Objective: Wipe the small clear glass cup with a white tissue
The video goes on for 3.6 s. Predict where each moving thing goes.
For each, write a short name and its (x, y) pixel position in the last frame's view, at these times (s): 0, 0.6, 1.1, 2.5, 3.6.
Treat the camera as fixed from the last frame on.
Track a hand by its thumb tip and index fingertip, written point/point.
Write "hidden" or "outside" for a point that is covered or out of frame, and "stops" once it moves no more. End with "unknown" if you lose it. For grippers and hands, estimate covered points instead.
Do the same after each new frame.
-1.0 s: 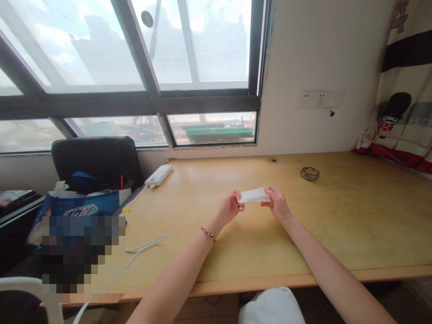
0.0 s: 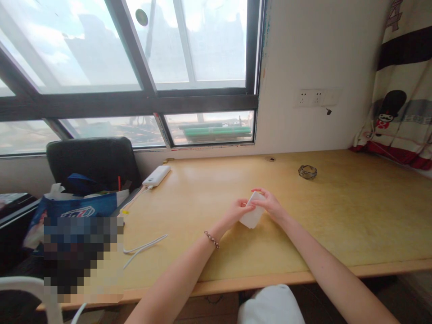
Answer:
white tissue: (252, 212) (252, 211) (253, 206) (258, 214) (248, 194)
left hand: (257, 206)/(256, 208) (254, 202)/(249, 210) (251, 200)/(248, 209) (261, 218)/(267, 220) (250, 204)/(255, 209)
right hand: (252, 202)/(253, 191) (256, 197)/(254, 201) (259, 194)/(258, 196) (257, 195)/(256, 197) (262, 193)/(245, 197)

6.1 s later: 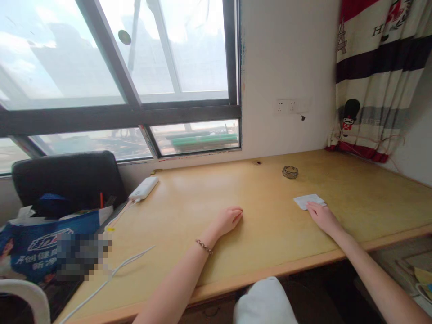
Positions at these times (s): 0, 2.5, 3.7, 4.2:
right hand: (309, 207)/(304, 205) (221, 207)/(217, 205) stops

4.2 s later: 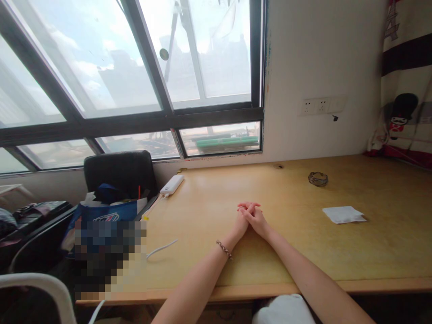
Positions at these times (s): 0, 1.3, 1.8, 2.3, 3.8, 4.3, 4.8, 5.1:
white tissue: (344, 214) (344, 214) (344, 214) (344, 214) (344, 214) (344, 214) (344, 214) (285, 201)
right hand: (243, 209)/(238, 207) (242, 209)/(238, 207) (242, 209)/(238, 207) (243, 209)/(238, 207) (243, 208)/(239, 206) (250, 205)/(247, 198) (297, 200)/(312, 192) (284, 205)/(285, 199)

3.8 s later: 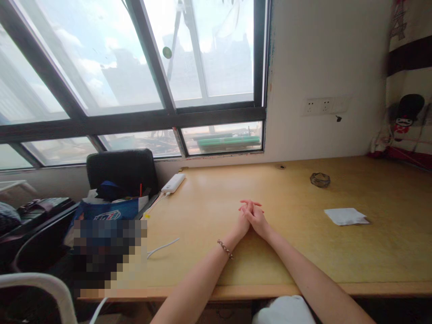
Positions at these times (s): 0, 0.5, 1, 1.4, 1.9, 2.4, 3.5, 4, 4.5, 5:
white tissue: (346, 216) (346, 216) (346, 216) (287, 201) (249, 204) (249, 206) (250, 203) (245, 205) (240, 206) (240, 205)
small clear glass cup: (321, 180) (321, 180) (321, 180) (321, 180) (321, 180) (321, 180) (318, 186) (228, 178) (200, 188) (200, 187)
left hand: (251, 202)/(260, 206) (255, 208)/(259, 206) (255, 208)/(252, 217) (257, 211)/(253, 220) (253, 208)/(253, 215) (298, 181)/(299, 177) (322, 192)/(320, 189) (229, 185)/(231, 182) (201, 194)/(203, 191) (200, 193)/(202, 190)
right hand: (245, 207)/(240, 205) (251, 205)/(248, 198) (299, 200)/(314, 193) (285, 205)/(287, 200) (253, 211)/(249, 212) (247, 220)/(243, 218) (248, 217)/(244, 215) (247, 219)/(241, 214) (245, 222)/(239, 215) (246, 222)/(239, 215)

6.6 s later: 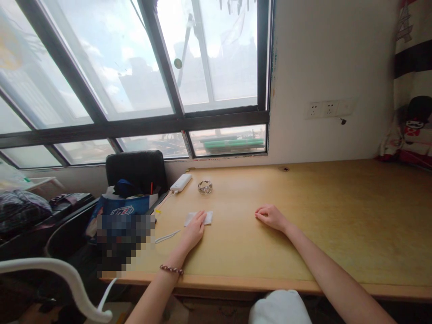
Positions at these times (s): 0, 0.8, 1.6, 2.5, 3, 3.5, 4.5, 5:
left hand: (203, 223)/(208, 215) (247, 201)/(252, 200) (262, 197)/(265, 203) (264, 198)/(267, 207) (263, 198)/(266, 207) (264, 198)/(267, 208) (257, 199)/(260, 206) (258, 199)/(261, 207)
right hand: (258, 215)/(257, 221) (254, 202)/(249, 218) (262, 193)/(254, 202) (265, 194)/(260, 207) stops

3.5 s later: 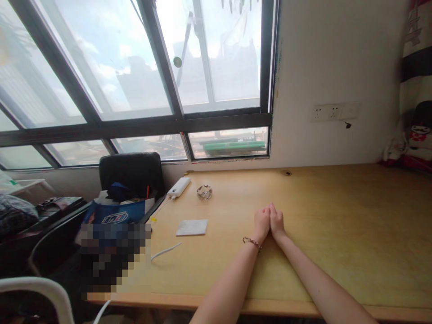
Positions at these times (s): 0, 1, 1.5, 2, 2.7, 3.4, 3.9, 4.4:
white tissue: (192, 228) (192, 228) (192, 228) (192, 228) (192, 228) (255, 205) (264, 203) (266, 203)
left hand: (269, 206)/(272, 217) (261, 207)/(265, 215) (262, 207)/(265, 215) (262, 207)/(266, 215) (228, 211)/(214, 209) (251, 211)/(253, 213) (265, 207)/(264, 209) (263, 206)/(262, 208)

